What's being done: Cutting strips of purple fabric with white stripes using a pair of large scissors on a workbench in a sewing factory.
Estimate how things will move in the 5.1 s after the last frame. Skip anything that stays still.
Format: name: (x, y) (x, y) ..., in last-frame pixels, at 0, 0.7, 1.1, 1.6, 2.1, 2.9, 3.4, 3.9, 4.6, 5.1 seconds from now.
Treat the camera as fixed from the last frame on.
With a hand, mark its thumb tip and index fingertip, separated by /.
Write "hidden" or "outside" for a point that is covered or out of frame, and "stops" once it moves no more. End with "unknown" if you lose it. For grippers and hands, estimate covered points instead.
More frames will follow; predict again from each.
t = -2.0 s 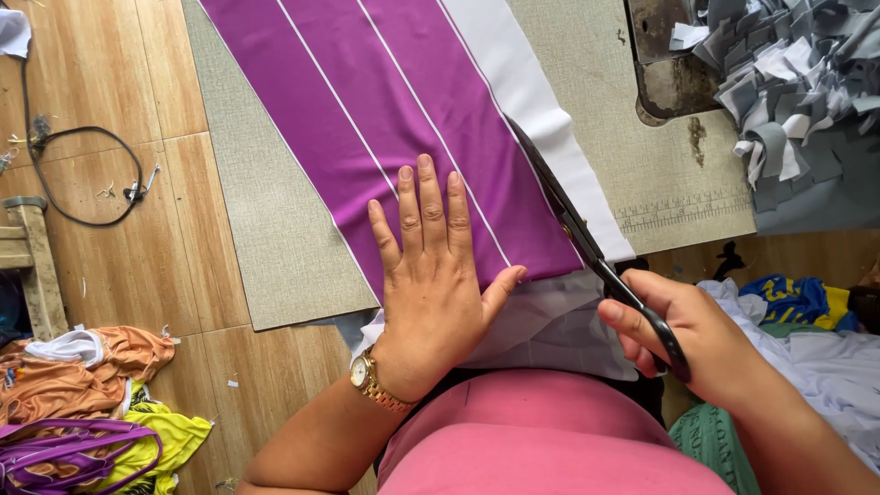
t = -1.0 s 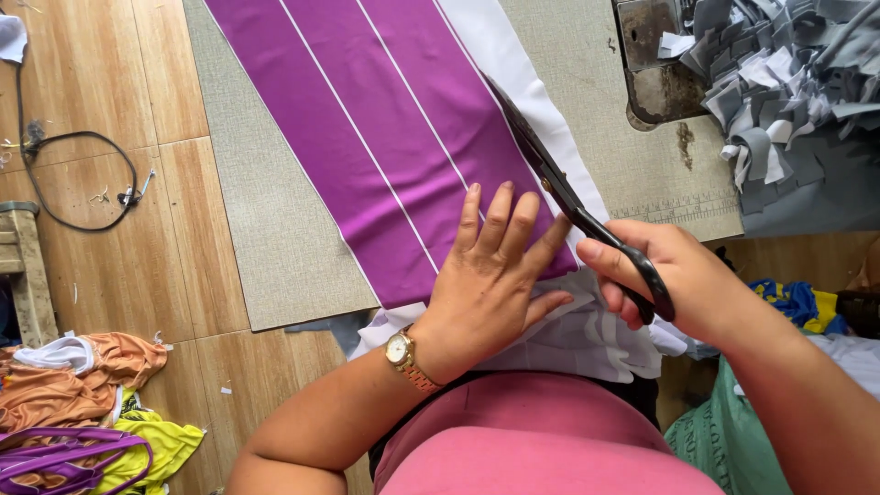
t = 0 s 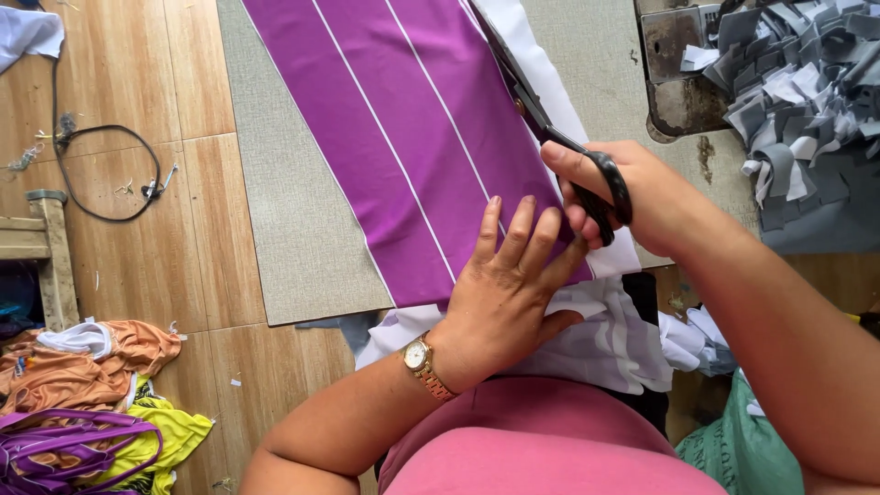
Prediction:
large black scissors: (539, 121) (516, 69) (500, 36) (490, 1) (515, 14) (552, 4) (656, 272) (663, 247) (670, 251) (663, 277)
purple fabric with white stripes: (410, 124) (406, 111) (410, 107) (412, 107) (414, 108) (402, 115) (354, 117) (352, 121) (457, 214) (452, 219)
left hand: (577, 319)/(589, 228) (578, 316)/(596, 226) (584, 314)/(598, 226) (583, 315)/(596, 226) (579, 320)/(597, 229) (478, 224)/(411, 141) (344, 37)/(346, 23) (493, 150)/(500, 100) (557, 120)/(592, 106) (546, 136)/(568, 122)
right hand: (545, 150)/(571, 198) (511, 97)/(550, 139) (493, 57)/(533, 106) (472, 10)/(510, 59) outside/(498, 21) (518, 2)/(558, 50) (672, 312)/(696, 348) (681, 306)/(695, 335) (691, 309)/(700, 343) (704, 335)/(720, 364)

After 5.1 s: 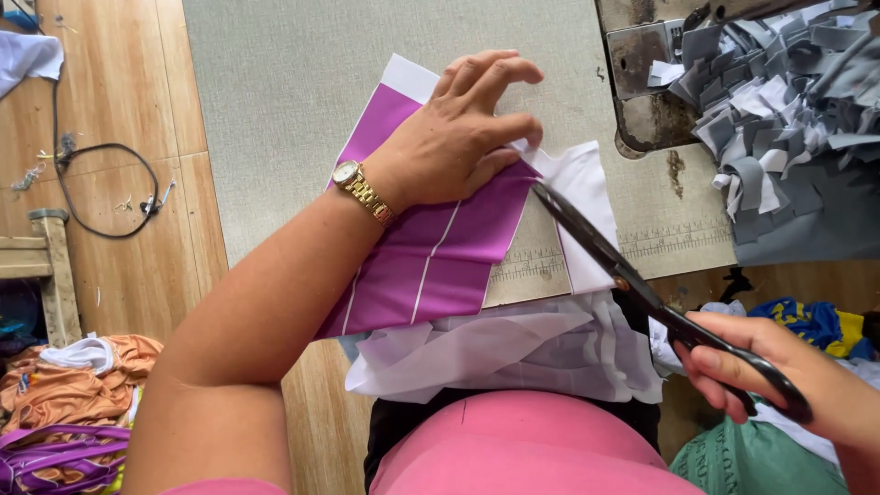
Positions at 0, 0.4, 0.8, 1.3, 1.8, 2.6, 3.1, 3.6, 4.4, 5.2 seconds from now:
large black scissors: (641, 292) (649, 289) (636, 280) (628, 276) (611, 256) (590, 231) (577, 218) (549, 205) (517, 182) (675, 229)
purple fabric with white stripes: (424, 241) (410, 250) (408, 251) (409, 250) (416, 249) (397, 235) (394, 238) (392, 238) (392, 238) (404, 233)
left hand: (514, 157)/(534, 142) (507, 194)/(540, 148) (504, 208)/(513, 181) (503, 227)/(512, 180) (507, 229)/(513, 181) (419, 155)/(438, 122) (418, 165)/(439, 120) (423, 169)/(439, 118) (427, 174)/(443, 120) (429, 184)/(442, 64)
right hand: (681, 351)/(699, 379) (700, 359)/(717, 372) (679, 344)/(704, 354) (674, 341)/(706, 356) (654, 322)/(675, 334) (632, 295)/(665, 307) (615, 281)/(649, 294) (581, 261)/(619, 278) (536, 229)/(581, 243) (662, 288)/(703, 304)

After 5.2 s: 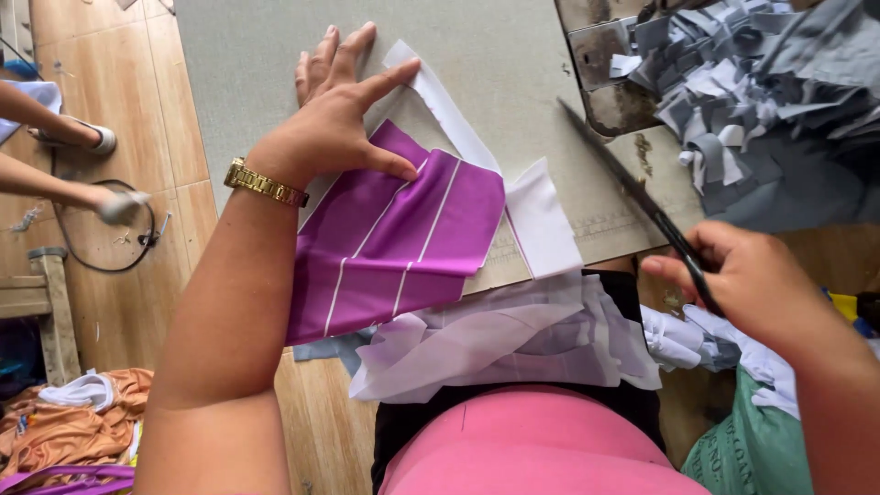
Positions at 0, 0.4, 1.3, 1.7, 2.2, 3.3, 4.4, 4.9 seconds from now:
large black scissors: (652, 209) (635, 136) (654, 142) stops
purple fabric with white stripes: (396, 231) (414, 223) (414, 207) (411, 204) (411, 199) (405, 191) hidden (442, 157)
long white fabric strip: (536, 213) (536, 213) (733, 342) (775, 370) (644, 269) (689, 302) hidden hidden
left hand: (416, 182)/(420, 72) (417, 118)/(414, 57) (398, 91)/(364, 50) (382, 72)/(365, 81) (385, 74)/(366, 81) (372, 46)/(348, 81) unknown
right hand: (645, 266)/(686, 277) (642, 216)/(677, 177) unknown

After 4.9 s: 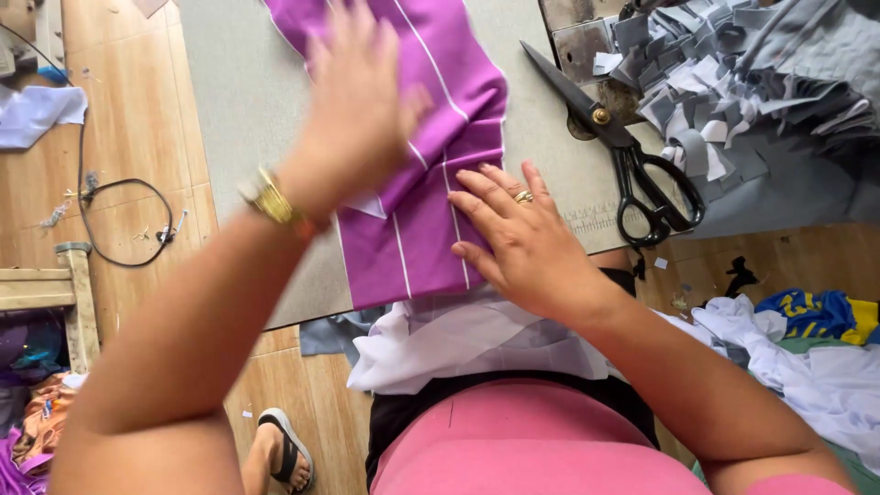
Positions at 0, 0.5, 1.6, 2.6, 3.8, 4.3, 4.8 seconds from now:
large black scissors: (615, 135) (615, 135) (601, 210) (592, 328) (598, 330) (586, 316) (579, 308)
purple fabric with white stripes: (419, 151) (417, 156) (396, 113) (411, 153) (421, 153) stops
left hand: (447, 128)/(416, 63) outside (423, 223)/(403, 169) (459, 267)/(419, 194) (482, 278)/(489, 261) (471, 266)/(490, 261) (467, 262)/(490, 256)
right hand: (456, 247)/(450, 197) (519, 429)/(464, 417) (653, 294)/(643, 268) (647, 421)/(622, 395) (641, 424)/(641, 426) (629, 406)/(634, 413) (622, 392)/(616, 393)

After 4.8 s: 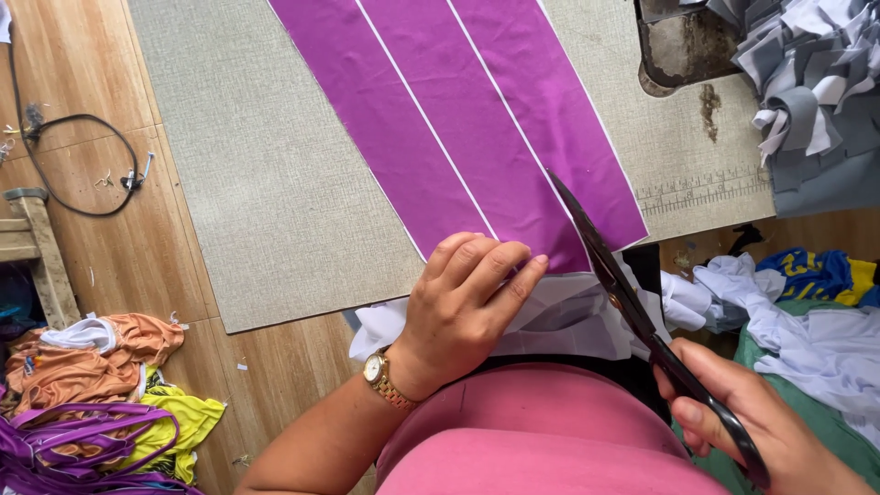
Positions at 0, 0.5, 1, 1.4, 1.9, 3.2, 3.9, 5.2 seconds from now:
large black scissors: (631, 308) (634, 301) (659, 333) (651, 319) (651, 321) (637, 303) (633, 304) (627, 291)
purple fabric with white stripes: (461, 124) (466, 134) (478, 162) (482, 137) (483, 126) (469, 123) (468, 124) (477, 125)
left hand: (516, 268)/(544, 259) (530, 283)/(552, 282) (580, 334)/(586, 336) (553, 303)/(546, 268) (523, 269)/(430, 129) (508, 266)/(449, 163) (508, 268)/(421, 142) (499, 256)/(406, 124)
right hand: (670, 400)/(658, 395) (668, 389)/(657, 394) (700, 423)/(689, 421) (686, 411)/(672, 407) (680, 406)/(690, 421) (666, 386)/(667, 399) (665, 388)/(661, 396) (652, 369)/(652, 383)

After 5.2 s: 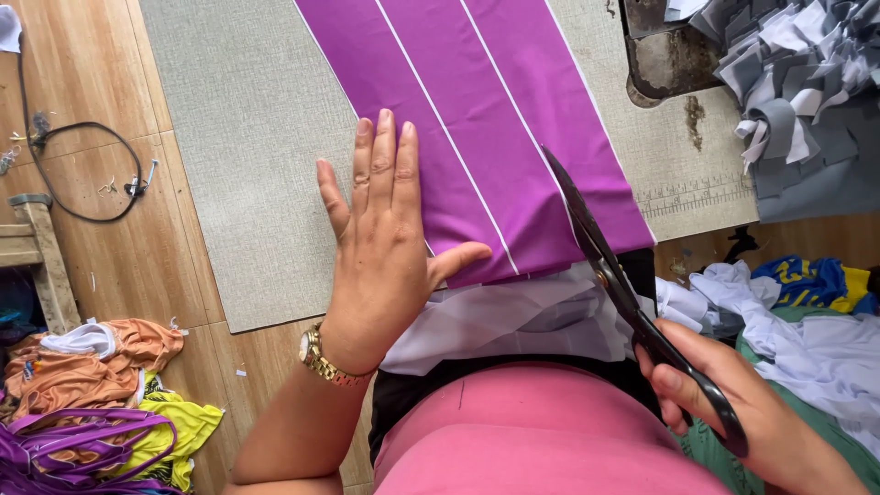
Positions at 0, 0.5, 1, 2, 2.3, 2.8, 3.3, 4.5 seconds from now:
large black scissors: (620, 292) (623, 296) (613, 282) (608, 271) (617, 286) (605, 272) (599, 259) (574, 179)
purple fabric with white stripes: (474, 131) (470, 130) (472, 130) (476, 129) (473, 128) (478, 128) (478, 127) (466, 108)
left hand: (496, 257)/(407, 130) (504, 274)/(411, 148) (502, 243)/(414, 123) (511, 261)/(423, 146) (512, 270)/(426, 153) (497, 227)/(422, 125) (511, 258)/(429, 149) (577, 293)/(564, 183)
right hand: (644, 367)/(645, 382) (646, 374)/(644, 387) (637, 363)/(653, 380) (633, 350)/(636, 367) (642, 363)/(651, 381) (626, 350)/(634, 361) (620, 333)/(623, 345) (593, 243)/(615, 273)

